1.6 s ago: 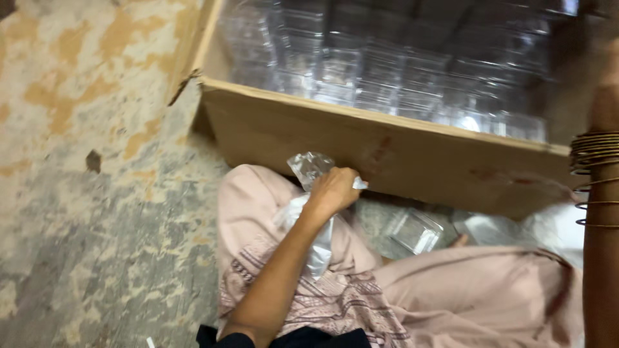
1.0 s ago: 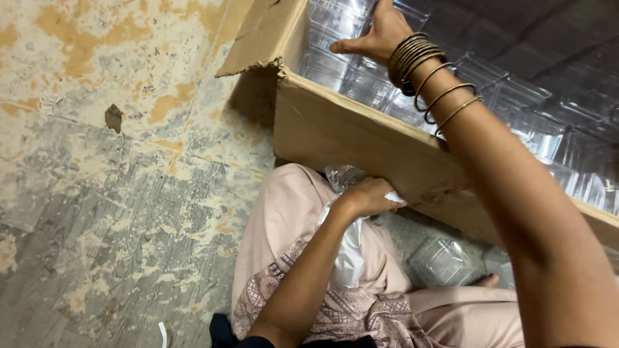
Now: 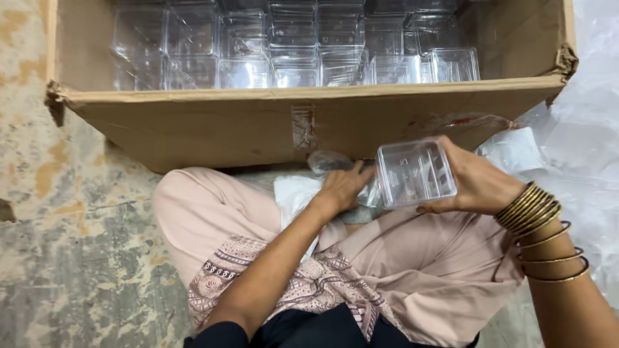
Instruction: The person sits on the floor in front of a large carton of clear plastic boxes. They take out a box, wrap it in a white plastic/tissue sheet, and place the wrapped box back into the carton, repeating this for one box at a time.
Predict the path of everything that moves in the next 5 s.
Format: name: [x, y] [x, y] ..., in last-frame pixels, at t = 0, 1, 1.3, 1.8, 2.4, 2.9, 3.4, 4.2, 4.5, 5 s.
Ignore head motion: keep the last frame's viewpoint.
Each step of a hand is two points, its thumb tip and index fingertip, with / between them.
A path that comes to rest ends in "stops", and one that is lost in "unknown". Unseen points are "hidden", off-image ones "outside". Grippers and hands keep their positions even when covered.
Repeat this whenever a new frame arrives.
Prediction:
bunch of thin white plastic bags: [298, 201] [275, 223] [281, 239] [296, 250] [301, 291] [298, 287] [297, 286] [298, 285] stops
clear plastic box: [368, 198] [345, 188] [339, 191] [352, 184] [341, 201] [336, 198] [337, 198] [336, 195] stops
clear plastic box: [416, 174] [372, 190] [369, 191] [407, 186] [351, 201] [340, 200] stops
left hand: [357, 205]/[375, 167] [314, 185]/[315, 170] [330, 196]/[324, 183] [350, 190]/[328, 179] [331, 227]/[334, 172] [324, 220]/[337, 174] [327, 219]/[338, 176] [328, 216]/[334, 174] [323, 214]/[335, 176] [328, 221]/[334, 180]
right hand: [423, 209]/[420, 142] [360, 214]/[355, 168] [369, 213]/[366, 166] [399, 219]/[439, 179] [342, 244]/[368, 183] [332, 247]/[352, 181] [331, 238]/[356, 181] [333, 236]/[359, 180] [327, 238]/[349, 184] [329, 243]/[351, 186]

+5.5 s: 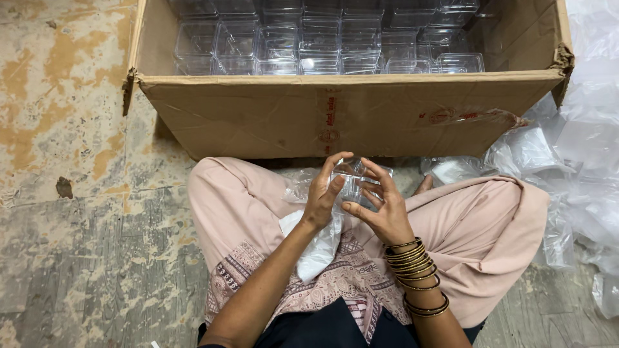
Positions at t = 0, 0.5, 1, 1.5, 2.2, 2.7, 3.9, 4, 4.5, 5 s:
bunch of thin white plastic bags: [314, 242] [314, 243] [312, 236] [307, 218] [300, 210] [299, 209] [306, 212] stops
clear plastic box: [356, 179] [359, 181] [387, 173] [376, 179] [381, 179] stops
clear plastic box: hidden hidden hidden hidden hidden [279, 39] [401, 176] stops
clear plastic box: hidden hidden hidden hidden hidden hidden hidden hidden [194, 15] [353, 90]
left hand: [341, 178]/[349, 156] [340, 178]/[349, 158] [346, 167]/[346, 152] [339, 172]/[342, 169] [320, 161]/[321, 155] [320, 156]/[320, 153] [331, 155]/[327, 152] [329, 155]/[325, 153] [331, 158]/[329, 156] [330, 156]/[322, 156]
right hand: [345, 209]/[365, 162] [342, 210]/[363, 161] [379, 193]/[399, 152] [371, 204]/[368, 162] unknown

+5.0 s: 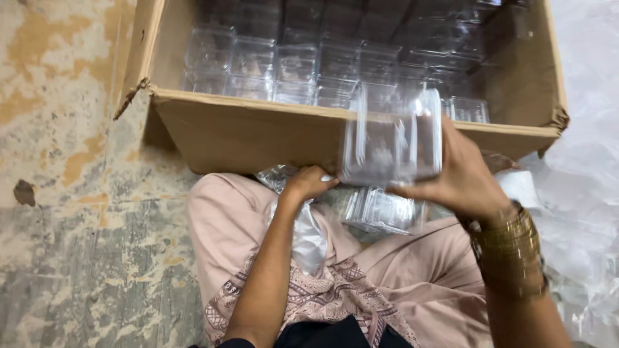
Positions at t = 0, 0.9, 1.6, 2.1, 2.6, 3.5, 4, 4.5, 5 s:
bunch of thin white plastic bags: [308, 234] [401, 320] [400, 307] [404, 300] [396, 297] stops
clear plastic box: [392, 135] [459, 198] stops
left hand: [336, 182]/[326, 180] [369, 243]/[401, 234] [399, 252]/[386, 261] [375, 225]/[400, 246] [399, 241]/[399, 246] [396, 252]/[394, 248] [402, 247]/[393, 247] [399, 246]/[395, 247] [398, 245]/[388, 247]
right hand: [389, 191]/[415, 104] [440, 289]/[473, 260] [418, 264]/[417, 272] [438, 252]/[424, 260] [419, 258]/[412, 259] [420, 256]/[412, 248] [428, 254]/[419, 248] [417, 257]/[415, 251] [414, 256]/[410, 251]

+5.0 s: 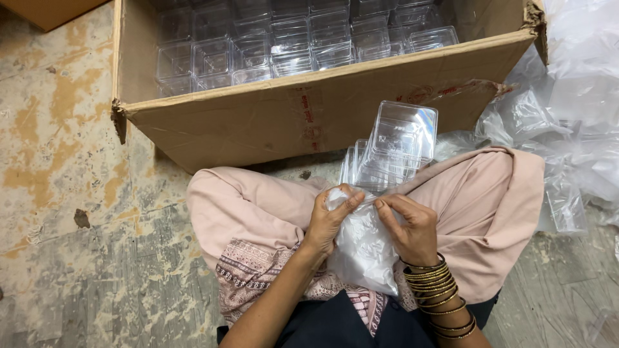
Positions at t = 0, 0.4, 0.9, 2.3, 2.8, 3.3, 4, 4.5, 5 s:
bunch of thin white plastic bags: [364, 244] [361, 244] [362, 243] [360, 247] [359, 216] [352, 167] [391, 209] [391, 253] [372, 260]
single translucent plastic bag: hidden hidden hidden hidden [394, 228] [390, 180] [405, 211] [389, 242] [512, 205]
left hand: [361, 195]/[354, 200] [363, 195]/[357, 201] [358, 198]/[359, 199] [356, 213]/[353, 209] [388, 203]/[381, 190] [399, 133]/[383, 78] [394, 154]/[396, 143] [387, 180]/[390, 179] [384, 187]/[388, 201]
right hand: [378, 203]/[376, 200] [380, 202]/[377, 197] [374, 209]/[381, 193] [384, 196]/[382, 197] [438, 200]/[440, 167] [425, 154]/[423, 138] [442, 184]/[447, 162] [449, 207]/[442, 194] [546, 172]/[530, 176]

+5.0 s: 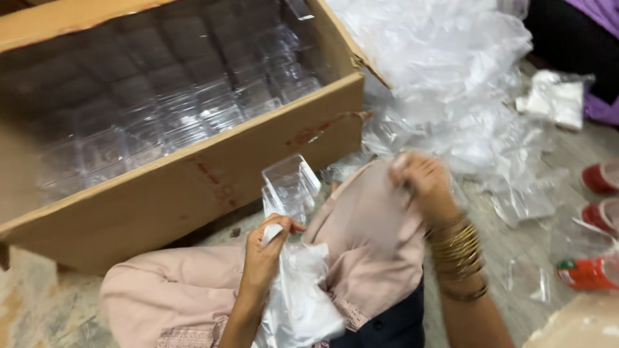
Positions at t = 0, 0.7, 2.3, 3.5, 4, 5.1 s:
bunch of thin white plastic bags: [298, 295] [285, 272] [26, 281] [220, 310] [217, 317] outside
single translucent plastic bag: [372, 208] outside hidden outside stops
left hand: [289, 224]/[298, 234] [282, 229]/[284, 227] outside [189, 257]/[192, 260] [193, 260]/[196, 261] [180, 295]/[187, 289]
right hand: [406, 171]/[397, 177] [309, 241]/[305, 201] [233, 276]/[232, 271] [222, 247]/[222, 245] [218, 249]/[218, 243] [207, 270]/[207, 267]

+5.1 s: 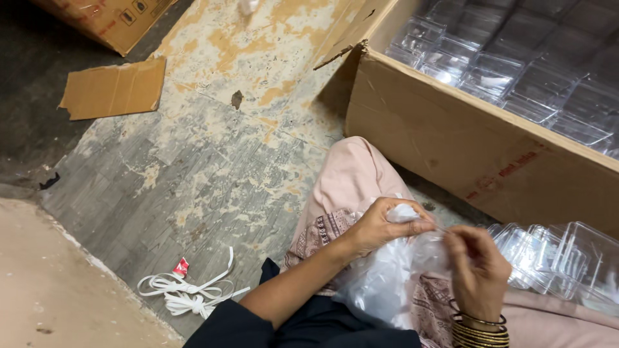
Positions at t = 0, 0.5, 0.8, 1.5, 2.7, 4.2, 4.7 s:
bunch of thin white plastic bags: [385, 273] [410, 281] [418, 282] [422, 285] [484, 294] [492, 318] [525, 324]
single translucent plastic bag: hidden hidden hidden [447, 271] [551, 325] outside hidden
left hand: [426, 228]/[429, 228] [451, 232]/[447, 237] [454, 239]/[456, 236] [464, 245]/[444, 246] [549, 292]/[571, 275] [556, 260]/[542, 273] [551, 266]/[577, 273]
right hand: [451, 235]/[450, 231] [484, 254]/[481, 249] [491, 254]/[488, 245] [477, 261]/[480, 248] [607, 340]/outside outside outside

